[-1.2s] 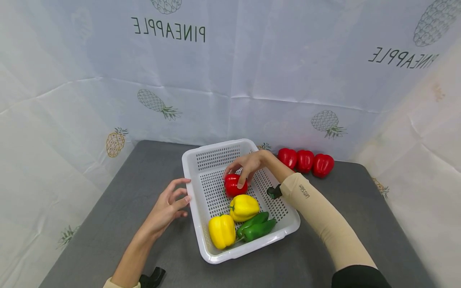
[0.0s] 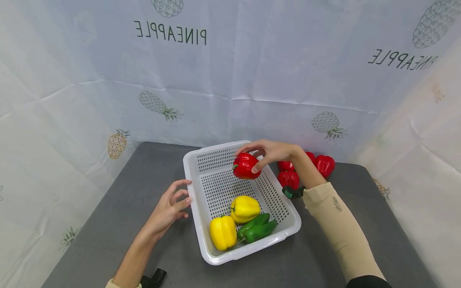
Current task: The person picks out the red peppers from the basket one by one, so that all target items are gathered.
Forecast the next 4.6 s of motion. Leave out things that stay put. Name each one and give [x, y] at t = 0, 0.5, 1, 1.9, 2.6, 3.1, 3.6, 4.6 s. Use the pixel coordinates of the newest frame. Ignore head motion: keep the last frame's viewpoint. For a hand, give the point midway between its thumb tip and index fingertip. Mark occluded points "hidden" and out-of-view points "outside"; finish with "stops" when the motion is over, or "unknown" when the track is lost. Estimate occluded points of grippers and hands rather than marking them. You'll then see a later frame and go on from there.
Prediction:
red bell pepper: [247, 166] [263, 162] [285, 160] [304, 170] [313, 178] [315, 183] [315, 187] [313, 188]
right hand: [244, 165] [262, 160] [286, 158] [307, 169] [315, 176] [318, 180] [317, 184] [315, 184]

